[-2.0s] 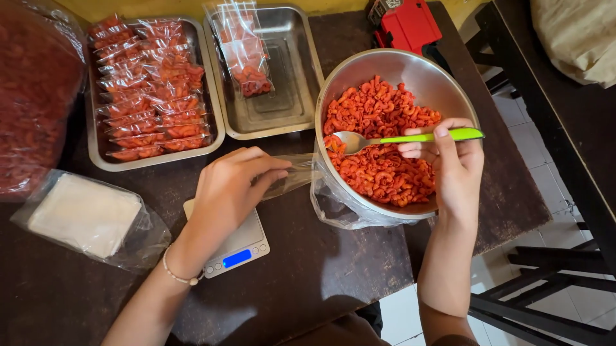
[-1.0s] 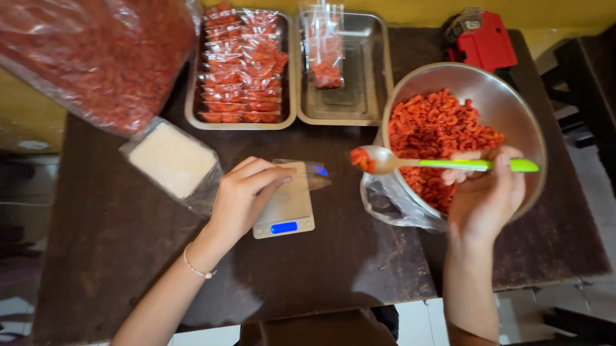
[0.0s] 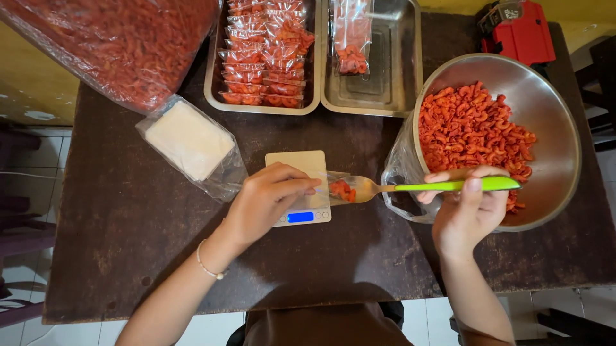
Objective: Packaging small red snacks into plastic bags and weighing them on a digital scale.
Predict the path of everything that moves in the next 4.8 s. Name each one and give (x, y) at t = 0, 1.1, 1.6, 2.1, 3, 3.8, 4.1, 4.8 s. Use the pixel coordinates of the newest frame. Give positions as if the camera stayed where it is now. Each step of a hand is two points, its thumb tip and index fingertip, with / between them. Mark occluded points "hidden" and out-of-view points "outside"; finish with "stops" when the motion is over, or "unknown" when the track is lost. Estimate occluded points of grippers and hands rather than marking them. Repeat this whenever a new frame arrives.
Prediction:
metal spoon with green handle: (424, 186) (420, 198) (517, 172) (479, 159) (501, 169) (509, 188) (446, 219) (411, 219)
small clear plastic bag: (318, 189) (306, 184) (308, 185) (308, 184) (309, 184) (311, 186) (308, 186) (300, 188)
left hand: (305, 189)/(318, 183) (299, 182)/(306, 176) (298, 183)/(306, 180) (302, 183)/(305, 178) (302, 182)/(306, 176) (303, 185)/(308, 175) (303, 184)/(309, 172) (276, 181)/(288, 158)
right hand: (473, 177)/(470, 175) (464, 217)/(470, 209) (571, 186)/(574, 178) (494, 160)/(506, 165) (550, 175)/(555, 180) (579, 211)/(572, 209) (511, 236)/(502, 238) (456, 228)/(455, 231)

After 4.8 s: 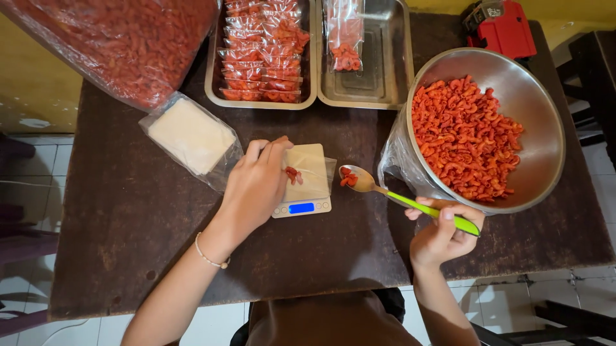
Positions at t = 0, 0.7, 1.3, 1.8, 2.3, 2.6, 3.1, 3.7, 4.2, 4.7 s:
metal spoon with green handle: (408, 202) (383, 179) (366, 179) (389, 184) (455, 179) (497, 158) (474, 159) (478, 152) (500, 157) (486, 150)
small clear plastic bag: (300, 176) (294, 176) (300, 172) (300, 170) (303, 167) (307, 167) (311, 165) stops
left hand: (277, 170)/(289, 147) (272, 169)/(278, 154) (281, 171)/(288, 159) (298, 187)/(294, 150) (297, 170)/(297, 148) (296, 164)/(301, 164) stops
right hand: (451, 207)/(449, 211) (417, 171)/(419, 172) (393, 180)/(396, 175) (415, 187)/(419, 185) (522, 189)/(513, 187) (541, 179)/(547, 176) (507, 167)/(508, 166) (518, 151)/(519, 154) (553, 166)/(552, 170) (522, 146)/(524, 151)

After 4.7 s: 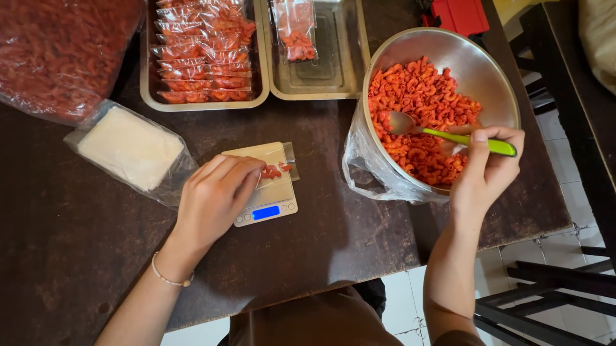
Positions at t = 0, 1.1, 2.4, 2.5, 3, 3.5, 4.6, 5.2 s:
metal spoon with green handle: (446, 136) (440, 140) (443, 125) (442, 122) (465, 124) (403, 159) (364, 180) (327, 173)
small clear plastic bag: (269, 168) (272, 167) (271, 167) (270, 168) (269, 168) (258, 172) stops
curved red snack piece: hidden hidden hidden hidden hidden (298, 149) (313, 138) (313, 138)
left hand: (256, 171)/(258, 166) (253, 169)/(257, 165) (255, 170)/(260, 164) (255, 170)/(259, 165) (250, 166)/(253, 166) (229, 157)/(235, 151) (262, 188)/(244, 152) (249, 193)/(247, 160)
right hand: (480, 129)/(482, 133) (466, 136)/(466, 141) (487, 123)/(488, 125) (484, 119)/(486, 124) (520, 123)/(511, 130) (461, 154)/(452, 163) (402, 181)/(400, 184) (357, 171)/(357, 163)

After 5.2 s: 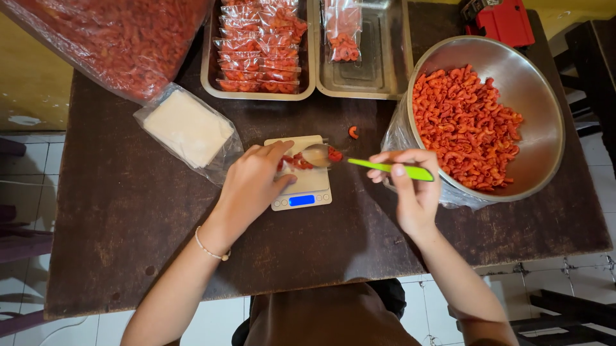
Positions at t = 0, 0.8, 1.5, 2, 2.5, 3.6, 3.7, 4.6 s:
metal spoon with green handle: (368, 164) (382, 160) (465, 145) (468, 150) (464, 157) (483, 160) (487, 158) (479, 154)
curved red snack piece: (352, 132) (352, 132) (352, 132) (352, 132) (352, 132) (377, 112) (406, 101) hidden
curved red snack piece: (334, 154) (315, 241) (315, 241) (316, 241) (349, 194) hidden hidden hidden
left hand: (287, 181)/(288, 149) (285, 176)/(286, 149) (294, 178)/(297, 153) (307, 234)/(309, 239) (343, 198)/(334, 196) (367, 122)/(359, 124) (390, 113)/(382, 110) (313, 107)/(309, 103)
right hand: (399, 164)/(398, 157) (412, 153)/(413, 149) (489, 175)/(495, 169) (498, 169)/(498, 167) (494, 172)/(495, 171) (522, 175)/(509, 180) (524, 173)/(514, 178) (504, 172)/(508, 170)

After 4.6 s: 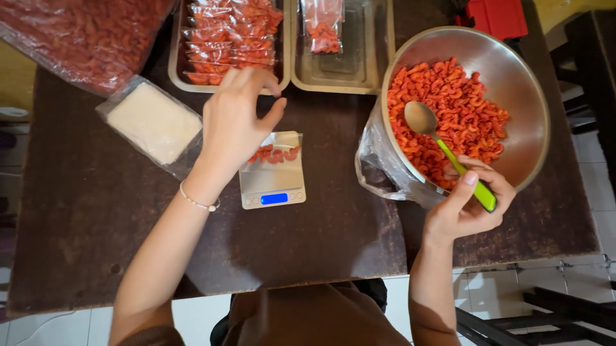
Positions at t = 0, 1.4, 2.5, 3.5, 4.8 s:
metal spoon with green handle: (449, 155) (445, 145) (436, 160) (383, 183) (343, 158)
left hand: (278, 101)/(272, 97) (376, 173)/(399, 136) (366, 176)/(397, 144) (276, 176)/(274, 133) (269, 165)/(271, 145)
right hand: (473, 175)/(478, 173) (473, 163)/(470, 162) (465, 187)/(463, 184) (429, 198)/(421, 201) (377, 151)/(374, 150)

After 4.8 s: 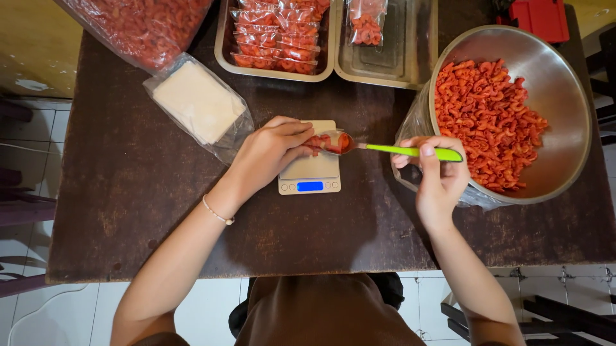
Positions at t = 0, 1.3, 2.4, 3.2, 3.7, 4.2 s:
metal spoon with green handle: (391, 149) (415, 131) (403, 137) (446, 140) (443, 143) (551, 136)
left hand: (310, 153)/(312, 133) (306, 137)/(312, 119) (307, 150)/(316, 130) (298, 126)/(288, 123) (299, 129)/(282, 142) (305, 132)/(301, 131)
right hand: (428, 143)/(423, 143) (452, 137)/(463, 131) (444, 139)/(457, 137) (504, 140)/(515, 146) (502, 143)/(513, 149) outside/(615, 160)

